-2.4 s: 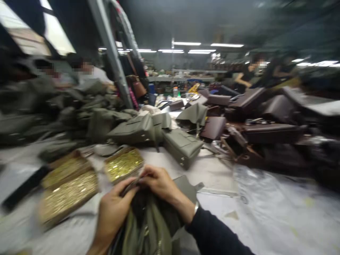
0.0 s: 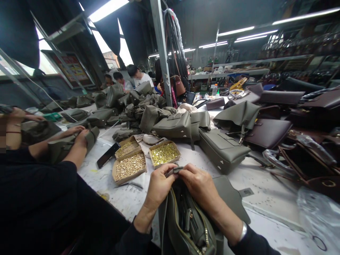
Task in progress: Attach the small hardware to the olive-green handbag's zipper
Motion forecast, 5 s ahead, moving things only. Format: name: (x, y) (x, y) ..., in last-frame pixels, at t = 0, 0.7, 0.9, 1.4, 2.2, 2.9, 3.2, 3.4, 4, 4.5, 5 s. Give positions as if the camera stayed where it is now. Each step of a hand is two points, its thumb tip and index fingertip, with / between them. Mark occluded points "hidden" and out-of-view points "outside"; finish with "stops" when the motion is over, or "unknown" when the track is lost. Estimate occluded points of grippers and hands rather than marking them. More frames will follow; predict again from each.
olive-green handbag with gold zipper: (191, 218) (191, 218) (191, 219) (193, 216) (195, 215) (191, 200) (223, 192) (224, 191) (191, 186) (179, 188) (208, 189)
left hand: (177, 175)/(178, 169) (177, 173)/(180, 167) (177, 173)/(180, 168) (179, 169)/(183, 167) (183, 169)/(189, 166) unknown
right hand: (182, 176)/(179, 175) (182, 175)/(181, 176) (183, 173)/(182, 176) (188, 174)/(184, 176) (194, 173)/(188, 174) (187, 172)/(184, 171) (182, 168)/(184, 165) (183, 168)/(188, 160) (188, 168)/(186, 164) (183, 171)/(177, 168) (177, 190)/(175, 182)

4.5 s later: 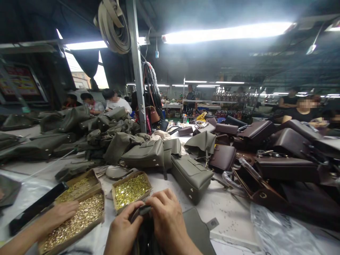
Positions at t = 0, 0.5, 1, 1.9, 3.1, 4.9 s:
olive-green handbag with gold zipper: (148, 237) (181, 229) (182, 231) (187, 231) (155, 244) outside
left hand: (143, 212)/(145, 205) (143, 210)/(143, 206) (143, 209)/(142, 206) (142, 216)/(143, 208) (143, 217)/(143, 209) (153, 216)/(151, 209)
right hand: (153, 211)/(146, 209) (145, 243)/(143, 229) (149, 239)/(149, 235) (144, 241)/(149, 238) (147, 220)/(145, 214) (154, 219)/(155, 212)

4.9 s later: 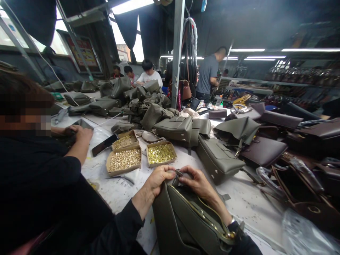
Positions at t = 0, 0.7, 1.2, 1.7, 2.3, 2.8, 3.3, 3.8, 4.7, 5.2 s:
olive-green handbag with gold zipper: (187, 221) (189, 219) (188, 219) (186, 220) (185, 223) (185, 204) (183, 208) (183, 221) (189, 219) (188, 218)
left hand: (177, 176)/(176, 171) (180, 175)/(180, 174) (177, 178)/(179, 172) (175, 179)/(178, 172) (173, 180)/(175, 173) (170, 178)/(172, 173) (172, 178)/(173, 174) (176, 178)/(173, 172) (177, 178)/(176, 170) (181, 175)/(177, 170)
right hand: (179, 179)/(179, 174) (181, 178)/(183, 176) (182, 175)/(182, 172) (180, 176)/(181, 173) (177, 177)/(176, 174) (178, 178)/(174, 171) (177, 177)/(176, 172) (177, 176)/(178, 172) (180, 174)/(182, 172) (181, 172)/(185, 172)

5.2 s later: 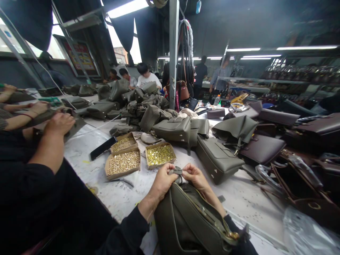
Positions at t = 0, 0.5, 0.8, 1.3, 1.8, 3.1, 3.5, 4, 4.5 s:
olive-green handbag with gold zipper: (189, 220) (185, 222) (184, 223) (185, 224) (187, 224) (181, 216) (188, 221) (185, 222) hidden
white-handled awl: (126, 181) (126, 181) (126, 181) (126, 181) (126, 181) (129, 180) (119, 199) (136, 206) (154, 197)
left hand: (180, 176)/(176, 170) (174, 177)/(172, 171) (173, 177)/(171, 172) (171, 178)/(173, 172) (174, 178)/(172, 175) (134, 183)/(133, 179) (124, 203)/(124, 205) (143, 188)/(146, 181) (157, 195)/(165, 193)
right hand: (180, 172)/(184, 173) (176, 179)/(177, 171) (175, 180)/(174, 175) (176, 181)/(177, 175) (176, 182)/(178, 175) (174, 184)/(177, 178) (177, 182)/(174, 174) (175, 183)/(172, 177) unknown

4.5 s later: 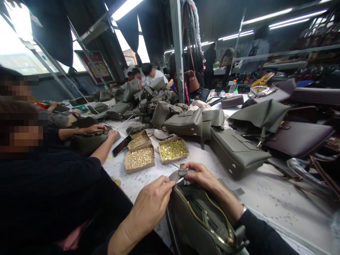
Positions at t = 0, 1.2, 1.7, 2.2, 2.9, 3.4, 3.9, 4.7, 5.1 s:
white-handled awl: (166, 191) (168, 193) (172, 195) (172, 203) (167, 197) (171, 197) (167, 197) hidden hidden
left hand: (170, 189)/(178, 187) (171, 194)/(180, 187) (175, 196)/(182, 179) (179, 188)/(184, 177) (175, 188)/(184, 178) (178, 186)/(185, 177) (178, 188)/(184, 177) (175, 181)/(176, 171) (179, 178)/(178, 178)

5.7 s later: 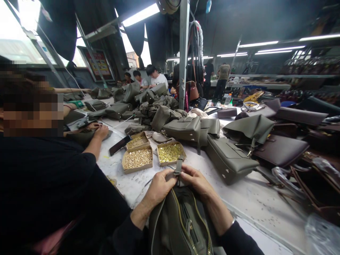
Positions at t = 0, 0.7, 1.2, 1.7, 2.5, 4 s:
olive-green handbag with gold zipper: (182, 221) (178, 224) (183, 196) (173, 187) (183, 194) (208, 231)
left hand: (176, 179)/(180, 175) (172, 187)/(174, 181) (178, 192)/(178, 184) (122, 122)/(124, 119) (108, 115)/(114, 118) (184, 203)/(190, 202)
right hand: (180, 175)/(176, 167) (178, 193)/(170, 192) (177, 170)/(168, 168) (142, 161)/(144, 160) (138, 159)/(140, 157) (186, 189)/(187, 193)

